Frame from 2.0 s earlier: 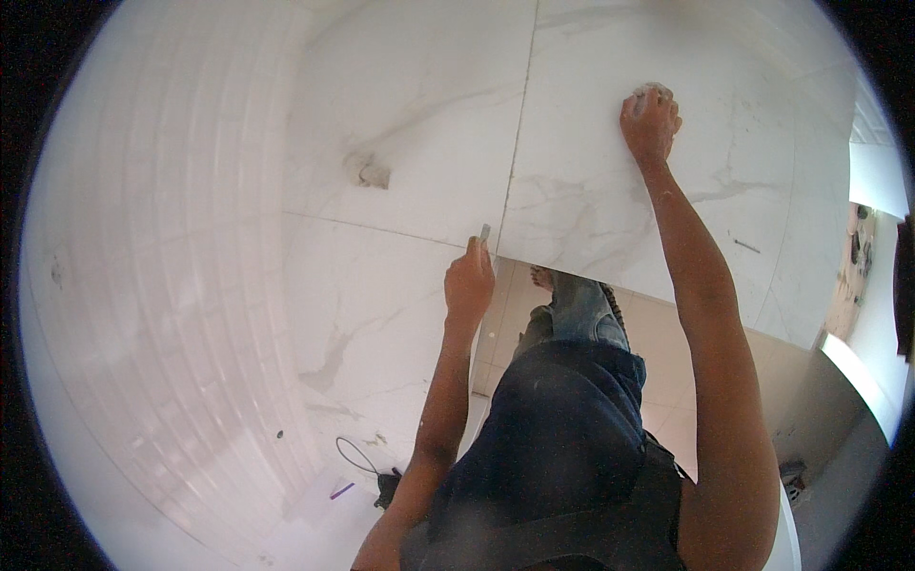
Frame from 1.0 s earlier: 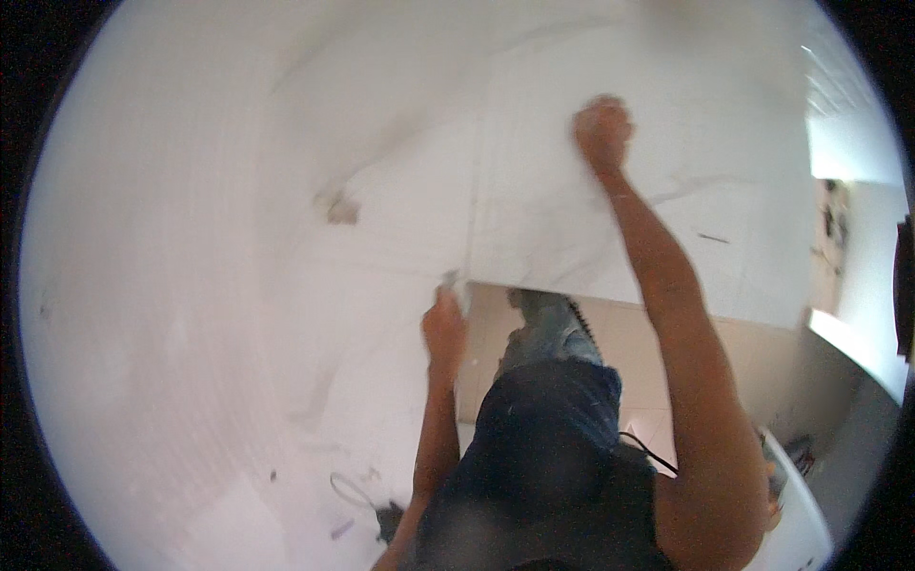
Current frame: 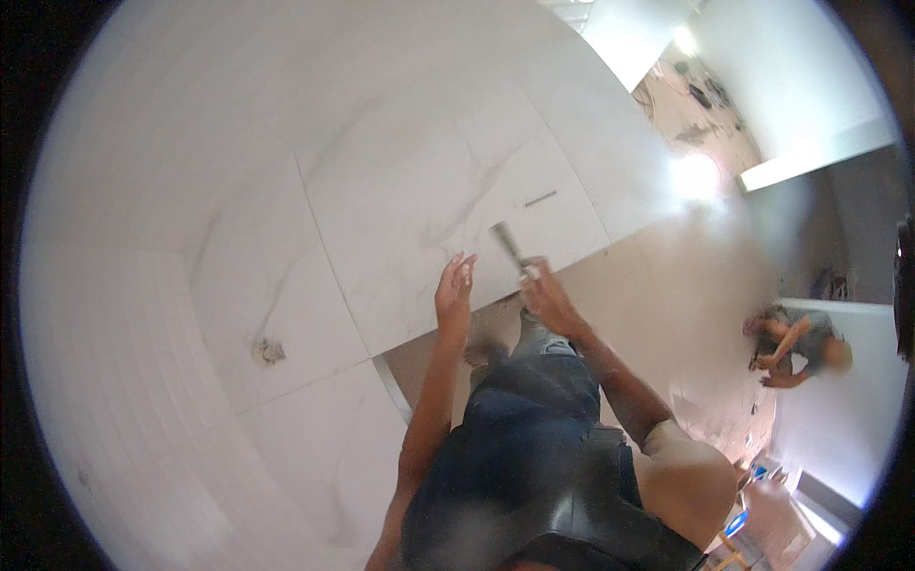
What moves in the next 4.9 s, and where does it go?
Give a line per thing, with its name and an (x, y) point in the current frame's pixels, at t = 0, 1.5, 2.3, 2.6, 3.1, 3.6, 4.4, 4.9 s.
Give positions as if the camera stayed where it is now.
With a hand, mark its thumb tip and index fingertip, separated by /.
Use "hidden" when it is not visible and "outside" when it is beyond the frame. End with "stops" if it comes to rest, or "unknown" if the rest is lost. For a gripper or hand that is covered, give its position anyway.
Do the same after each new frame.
putty knife with wooden handle: (516, 254) (502, 65) (517, 85) (533, 103) (560, 155) (526, 94) (515, 72) (544, 111)
left hand: (465, 271)/(457, 254) (478, 199)/(455, 183) unknown
right hand: (521, 281)/(521, 268) (509, 83)/(505, 70) (523, 101)/(519, 87) (540, 120)/(537, 105) (565, 170)/(571, 156) (522, 106)/(526, 89) (519, 84)/(522, 78) (549, 123)/(550, 117)

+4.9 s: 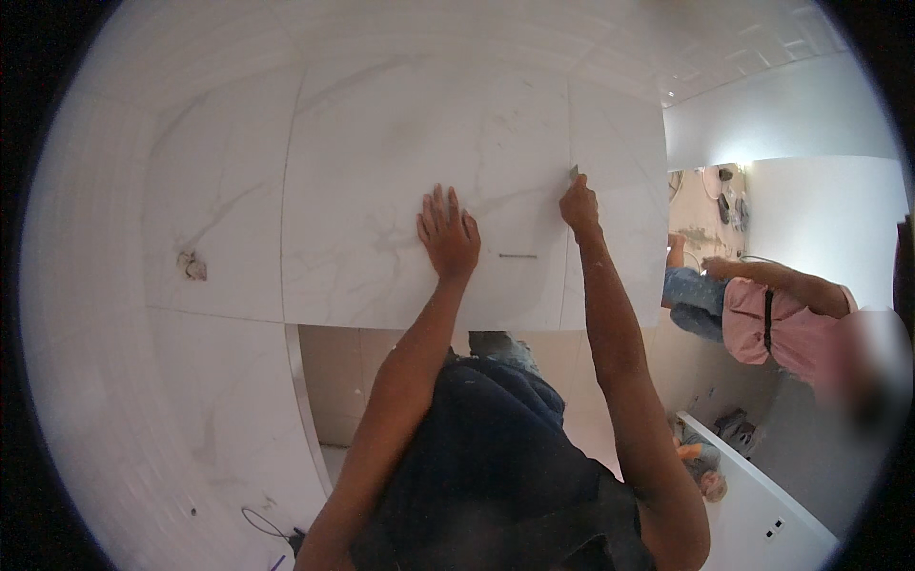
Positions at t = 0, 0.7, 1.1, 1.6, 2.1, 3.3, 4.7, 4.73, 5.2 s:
putty knife with wooden handle: (575, 176) (572, 116) (567, 95) (570, 122) (572, 206) (255, 393) (261, 399) stops
crumpled off-white rag: (192, 266) (192, 266) (192, 266) (192, 266) (192, 266) (192, 266) (370, 155) (389, 144) (188, 281)
left hand: (466, 216)/(451, 191) (461, 221)/(448, 195) (456, 226)/(443, 198) (458, 221)/(444, 194) (466, 212)/(450, 188) (236, 396)/(249, 380) (247, 405)/(253, 391) stops
right hand: (571, 191)/(577, 185) (567, 115)/(573, 116) (560, 98)/(568, 97) (563, 132)/(570, 130) (571, 220)/(575, 215) (221, 267)/(204, 247) (370, 150)/(373, 136) (392, 137)/(399, 124) (211, 281)/(203, 276)

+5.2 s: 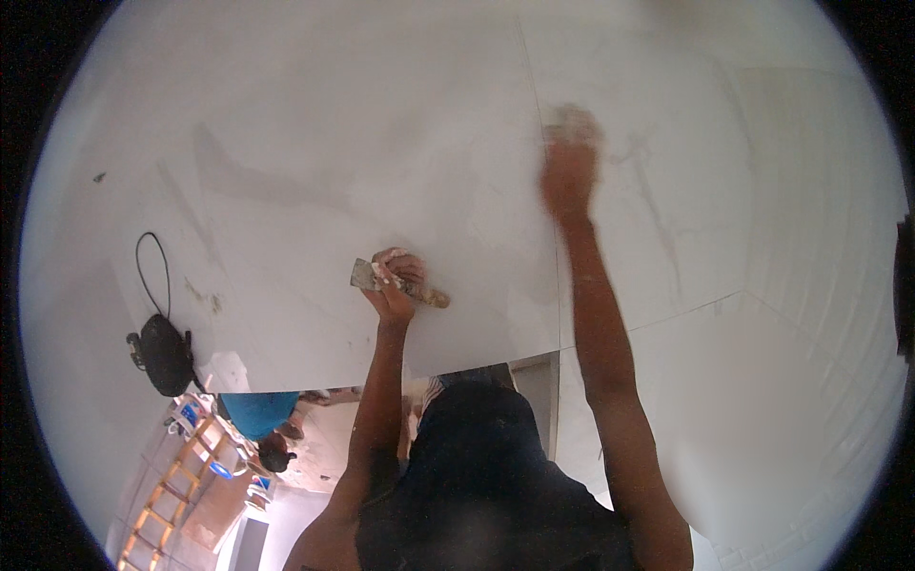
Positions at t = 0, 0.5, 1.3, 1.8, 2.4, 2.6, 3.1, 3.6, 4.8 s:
putty knife with wooden handle: (400, 284) (411, 291) (418, 286) (419, 288) (389, 286) (364, 279) (478, 251) (601, 237) (600, 221)
crumpled off-white rag: (572, 128) (550, 249) (541, 33) (531, 31) (686, 379) (532, 291) (596, 306) (675, 362) (668, 428)
left hand: (386, 263)/(399, 254) (393, 266)/(408, 260) (399, 260)/(417, 255) (395, 265)/(413, 258) (371, 265)/(384, 255) (346, 260)/(364, 247) (476, 218)/(490, 221) (617, 208)/(610, 215) (619, 181)/(608, 186)
right hand: (560, 160)/(562, 138) (546, 268)/(548, 246) (527, 53)/(527, 36) (529, 43)/(531, 30) (671, 376)/(677, 367) (531, 335)/(536, 316) (575, 321)/(589, 303) (648, 355)/(665, 346) (654, 403)/(665, 398)

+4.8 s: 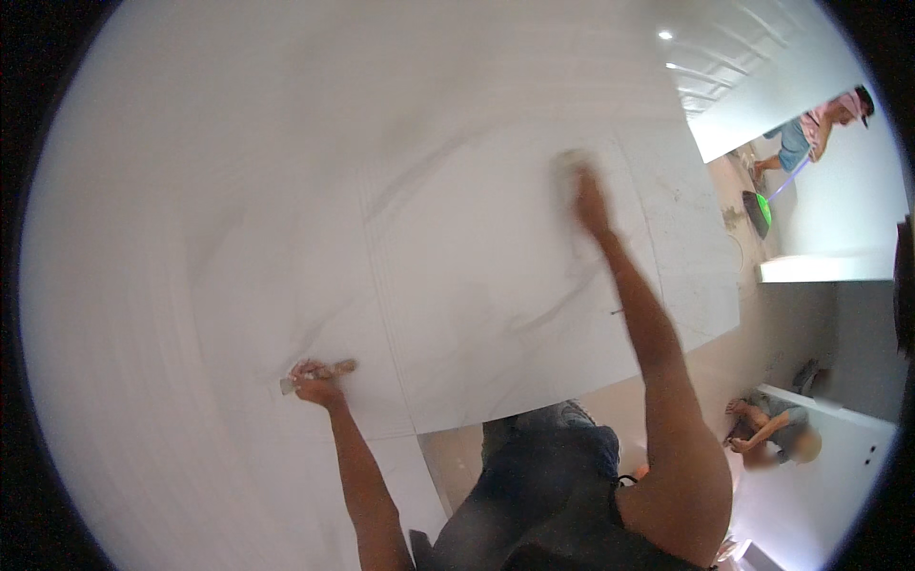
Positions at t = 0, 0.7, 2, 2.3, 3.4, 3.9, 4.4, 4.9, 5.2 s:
putty knife with wooden handle: (317, 375) (457, 466) (581, 292) (484, 459) (539, 499) (501, 453) (562, 343) (518, 322) (524, 318)
crumpled off-white rag: (573, 171) (658, 270) (637, 201) (498, 375) (646, 154) (496, 280) (678, 140) (466, 200) (571, 138)
long metal nail: (616, 311) (616, 311) (601, 282) hidden hidden hidden hidden hidden hidden
left hand: (274, 391)/(289, 378) (443, 457)/(451, 445) (586, 290)/(576, 287) (482, 443)/(485, 441) (523, 490)/(517, 495) (493, 438)/(483, 440) (563, 345)/(556, 323) (522, 337)/(510, 305) (526, 329)/(513, 303)
right hand: (545, 195)/(538, 176) (660, 273)/(667, 257) (651, 210)/(648, 202) (531, 381)/(507, 384) (648, 171)/(648, 157) (532, 292)/(512, 283) (680, 145)/(676, 134) (492, 211)/(475, 200) (578, 151)/(576, 142)

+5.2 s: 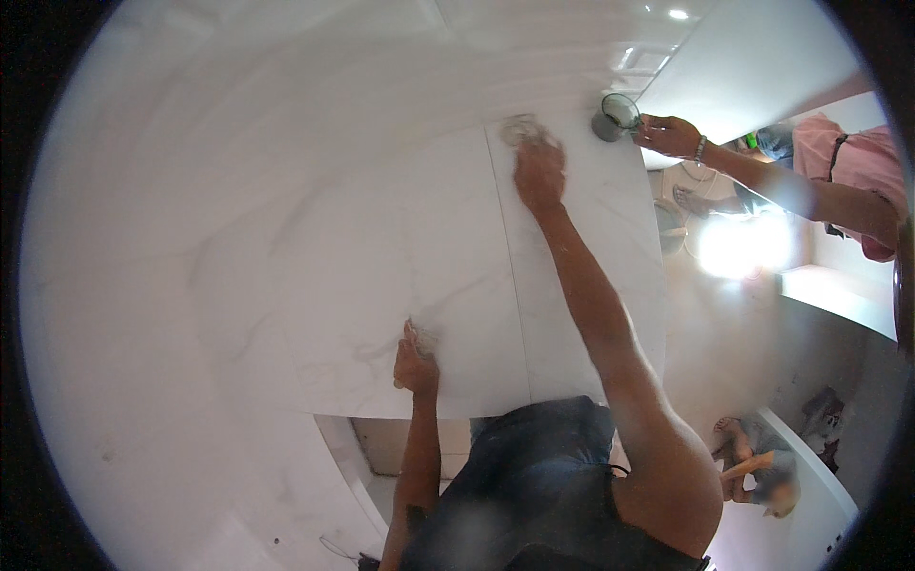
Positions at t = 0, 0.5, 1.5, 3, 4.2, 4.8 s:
putty knife with wooden handle: (419, 338) (421, 321) (414, 325) (329, 444) (616, 214) (624, 211)
crumpled off-white rag: (523, 134) (599, 234) (537, 156) (332, 377) stops
left hand: (422, 347)/(407, 323) (426, 336)/(409, 307) (420, 334)/(404, 312) (315, 431)/(322, 430) (538, 314)/(529, 307) (531, 315)/(523, 312)
right hand: (521, 154)/(524, 141) (590, 265)/(596, 247) (515, 170)/(522, 143) (344, 466)/(335, 423) (618, 247)/(617, 228) (629, 238)/(626, 218)

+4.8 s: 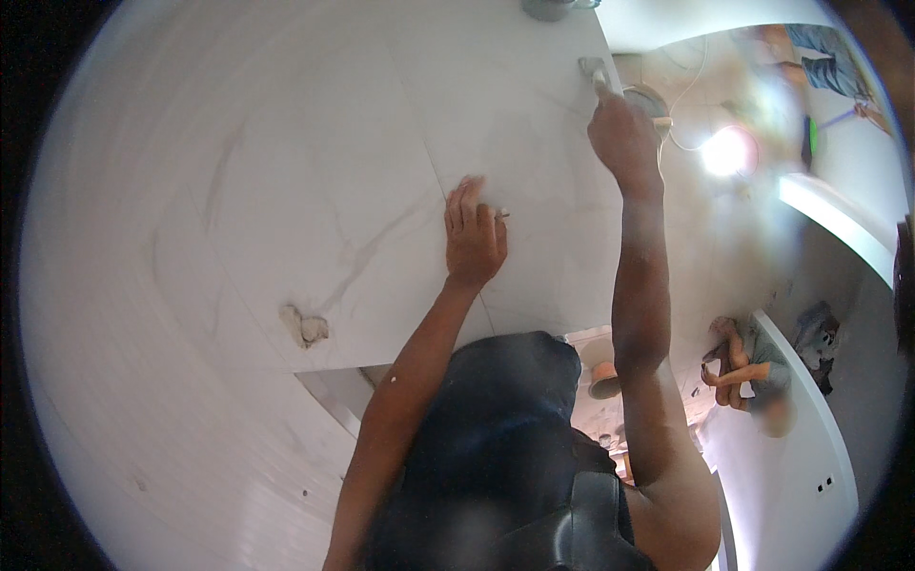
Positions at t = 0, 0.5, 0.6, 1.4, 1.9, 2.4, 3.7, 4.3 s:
putty knife with wooden handle: (598, 81) (592, 74) (591, 76) (585, 177) (581, 169) (578, 104) (502, 61) (485, 74)
left hand: (499, 216)/(489, 213) (505, 212)/(497, 209) (505, 213)/(497, 209) (504, 216)/(498, 212) (502, 215)/(497, 208) (499, 217)/(496, 209) (496, 214)/(494, 177) (495, 216)/(493, 179)
right hand: (608, 114)/(602, 90) (600, 105)/(594, 78) (600, 104)/(593, 75) (593, 206)/(587, 170) (590, 200)/(584, 164) (587, 135)/(577, 108) (509, 90)/(506, 64) (487, 95)/(485, 66)

